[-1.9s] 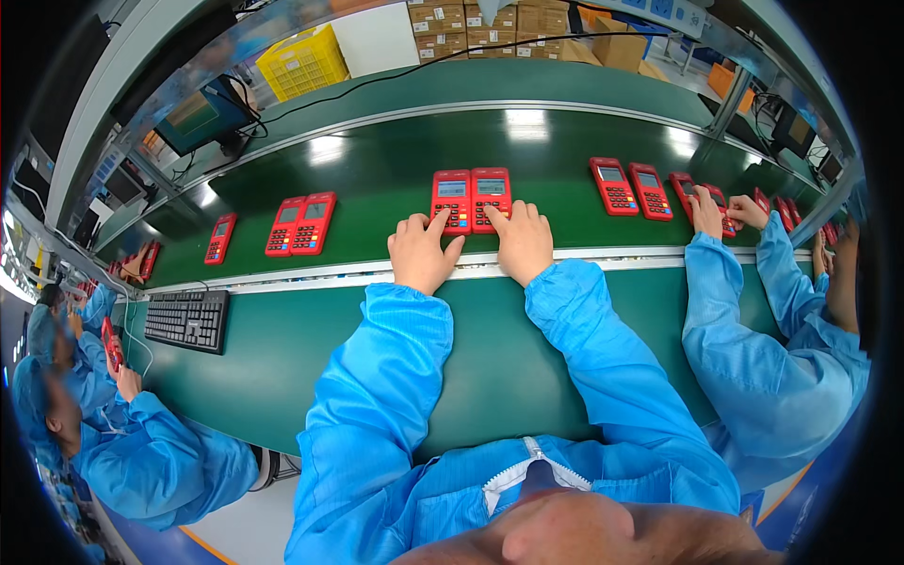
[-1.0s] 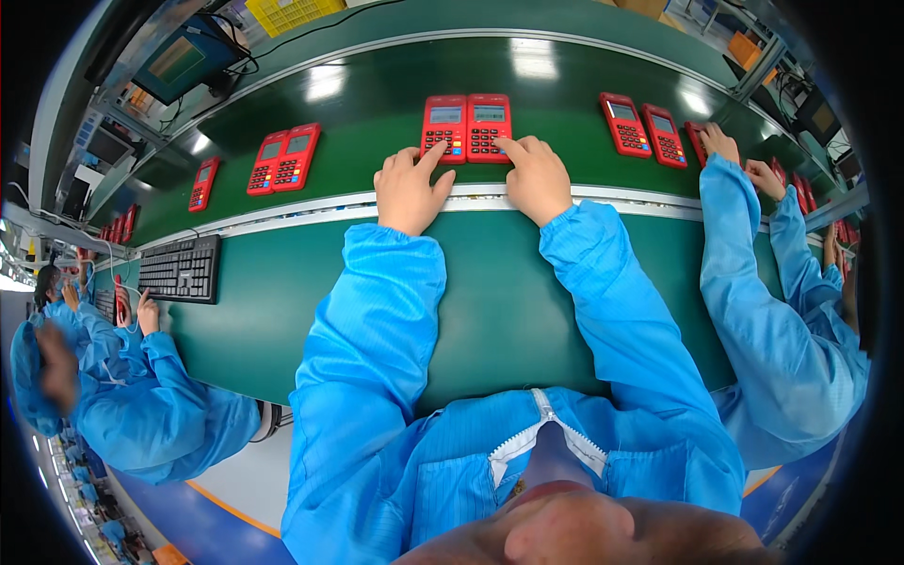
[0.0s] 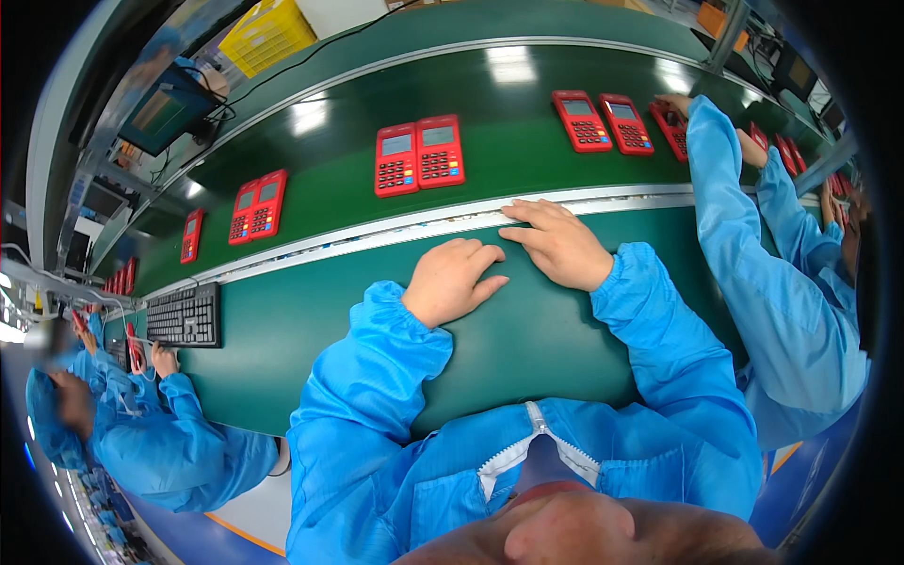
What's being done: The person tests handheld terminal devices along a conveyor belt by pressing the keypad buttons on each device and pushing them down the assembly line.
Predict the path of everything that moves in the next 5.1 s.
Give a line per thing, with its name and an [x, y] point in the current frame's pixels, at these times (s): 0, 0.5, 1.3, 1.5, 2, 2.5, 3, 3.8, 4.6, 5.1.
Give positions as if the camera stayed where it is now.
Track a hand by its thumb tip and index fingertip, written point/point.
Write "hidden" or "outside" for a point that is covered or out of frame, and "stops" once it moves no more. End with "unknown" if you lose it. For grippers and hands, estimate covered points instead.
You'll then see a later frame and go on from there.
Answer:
red handheld terminal: [581, 121] [581, 121] [569, 98] [569, 109] [563, 105] [483, 117] stops
red handheld terminal: [626, 124] [639, 113] [610, 94] [607, 103] [598, 103] [510, 119] stops
left hand: [499, 280]/[497, 263] [514, 263]/[516, 245] [579, 141]/[552, 97] [573, 156]/[546, 110] [565, 158]/[539, 112] [557, 163]/[550, 133] [538, 202]/[533, 164] [542, 199]/[517, 157] [521, 186]/[501, 147] [509, 165]/[489, 136]
right hand: [529, 243]/[505, 229] [619, 154]/[639, 124] [605, 127]/[609, 105] [609, 138]/[608, 112] [610, 143]/[596, 126] [604, 143]/[590, 133] [604, 177]/[588, 155] [580, 171]/[566, 149] [562, 161]/[545, 140] [552, 151]/[534, 135]

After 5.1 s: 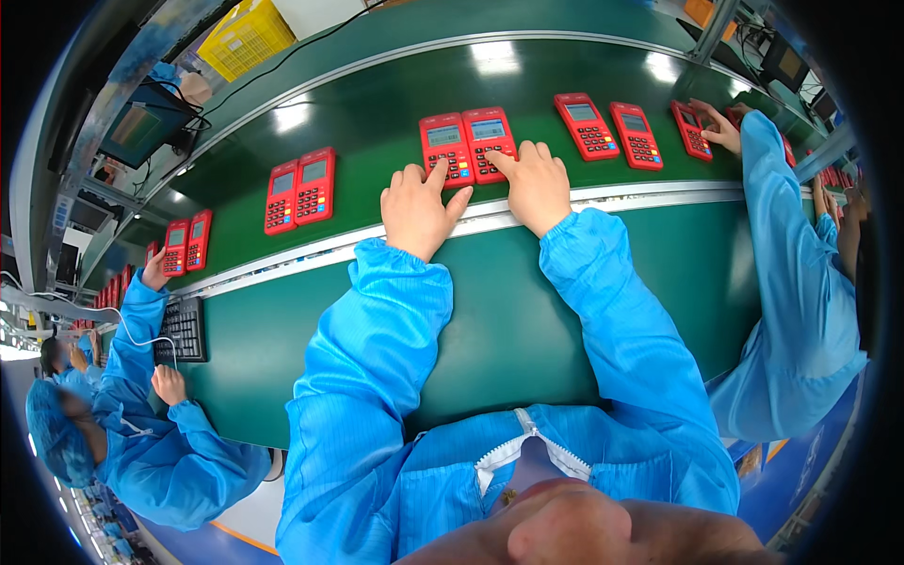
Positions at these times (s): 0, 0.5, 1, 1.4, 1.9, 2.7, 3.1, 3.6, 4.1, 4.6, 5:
red handheld terminal: [586, 126] [586, 126] [586, 126] [586, 126] [586, 126] [586, 126] [586, 126] [533, 133] [527, 142] [501, 146] [501, 146]
red handheld terminal: [636, 136] [636, 136] [636, 136] [636, 136] [636, 136] [636, 136] [588, 139] [568, 128] [564, 140] [540, 145] [540, 145]
left hand: [465, 196]/[443, 164] [458, 201]/[437, 178] [447, 197]/[426, 175] [434, 194]/[416, 173] [436, 228]/[407, 186] [451, 262]/[446, 227] [496, 261]/[501, 228] [541, 178]/[512, 125] [532, 194]/[497, 134] [516, 196]/[494, 146] [505, 194]/[501, 160]
right hand: [512, 177]/[493, 160] [502, 189]/[485, 170] [494, 187]/[475, 168] [483, 185]/[464, 167] [490, 205]/[466, 187] [535, 203]/[520, 174] [572, 167]/[601, 132] [564, 166]/[575, 123] [579, 168]/[568, 132] [575, 163]/[559, 145] [571, 167]/[553, 155]

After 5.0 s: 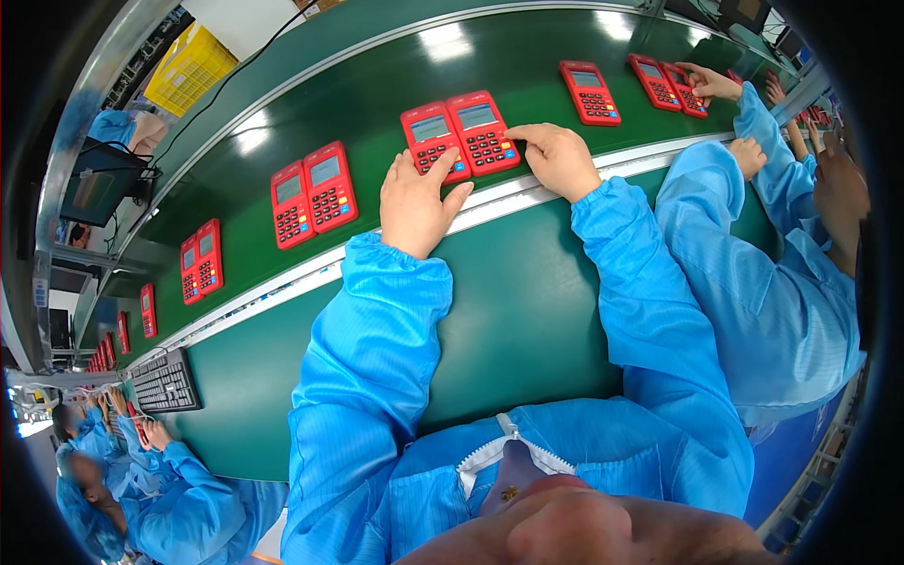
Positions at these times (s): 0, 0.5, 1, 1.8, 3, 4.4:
left hand: [460, 185]/[450, 150] [455, 179]/[442, 148] [438, 232]/[402, 180] [426, 226]/[400, 182] [422, 212]/[398, 181] [394, 211]/[367, 190]
right hand: [530, 144]/[508, 134] [517, 148]/[497, 137] [588, 109]/[592, 87] [485, 176]/[469, 159] [481, 182]/[454, 163] [441, 188]/[420, 172]

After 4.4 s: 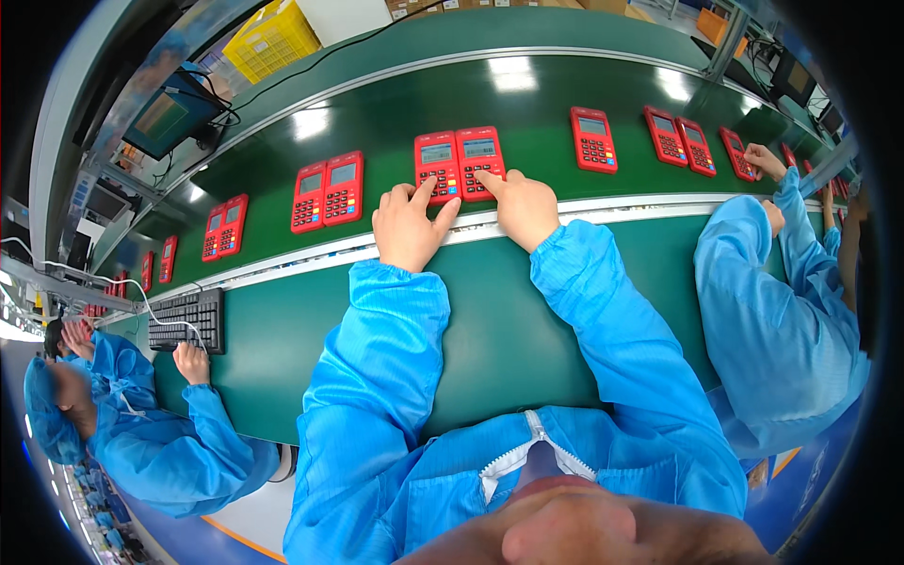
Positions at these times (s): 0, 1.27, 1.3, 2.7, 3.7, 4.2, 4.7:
red handheld terminal: [665, 136] [665, 136] [665, 136] [665, 136] [665, 136] [665, 136] [605, 126]
left hand: [453, 205]/[430, 180] [427, 214]/[413, 186] [426, 211]/[411, 184] [514, 281]/[518, 263] [511, 301]/[514, 280] [508, 313]/[510, 287] [511, 299]/[517, 275]
right hand: [500, 193]/[483, 175] [491, 195]/[466, 178] [489, 192]/[464, 175] [548, 254]/[532, 239] [556, 262]/[540, 247] [595, 226]/[609, 197] [588, 146]/[631, 126]

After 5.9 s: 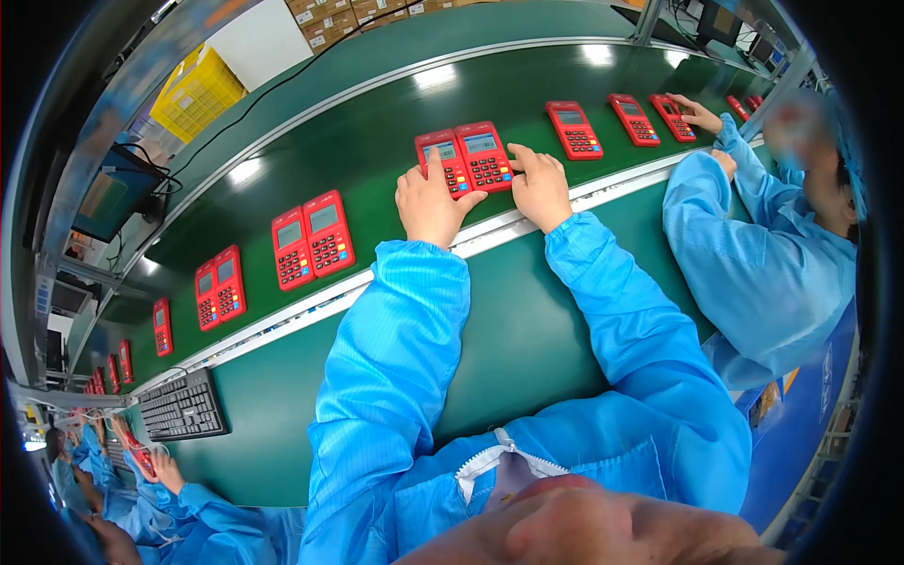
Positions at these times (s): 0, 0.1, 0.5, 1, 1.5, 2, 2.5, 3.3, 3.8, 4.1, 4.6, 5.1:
red handheld terminal: [442, 164] [436, 166] [426, 176] [410, 182] stops
red handheld terminal: [484, 155] [481, 158] [472, 160] [456, 164] stops
left hand: [478, 197]/[431, 150] [475, 200]/[429, 155] [468, 203]/[421, 162] [448, 231]/[422, 183] [449, 237]/[438, 192] [450, 251]/[434, 206] [445, 246]/[421, 206] [426, 226]/[403, 199] [421, 224]/[402, 196] [423, 229]/[402, 201] [397, 232]/[377, 204] [405, 255]/[382, 220]
right hand: [519, 176]/[510, 146] [518, 175]/[505, 146] [511, 178]/[494, 152] [511, 181]/[491, 169] [509, 185]/[488, 170] [508, 204]/[483, 183] [501, 205]/[475, 185] [483, 192]/[455, 176] [477, 189]/[452, 175] [479, 197]/[450, 181] [459, 198]/[426, 180] [474, 218]/[441, 204]

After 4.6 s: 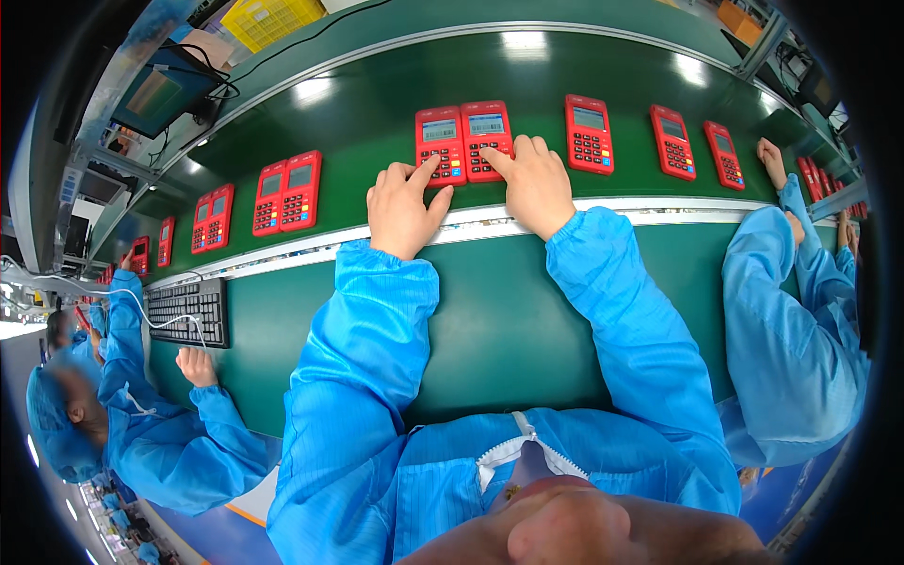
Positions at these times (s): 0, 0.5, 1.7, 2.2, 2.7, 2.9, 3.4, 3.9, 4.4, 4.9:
red handheld terminal: [589, 134] [589, 134] [589, 134] [528, 132] [529, 136] [531, 134] [507, 139] stops
red handheld terminal: [672, 141] [672, 141] [640, 138] [616, 133] [574, 136] [576, 133] [554, 138] stops
left hand: [446, 193]/[432, 161] [447, 218]/[434, 177] [476, 237]/[478, 201] [546, 176]/[514, 118] [560, 181]/[523, 122] [554, 176]/[520, 117] [527, 196]/[508, 141] [523, 216]/[525, 172] [514, 210]/[503, 166] [494, 192]/[473, 154]
right hand: [517, 177]/[488, 150] [526, 201]/[497, 178] [622, 163]/[644, 132] [604, 156]/[632, 126] [599, 154]/[594, 127] [609, 158]/[596, 139] [601, 166]/[585, 148] [595, 187]/[572, 164] [575, 188]/[557, 166] [556, 177]/[531, 151]

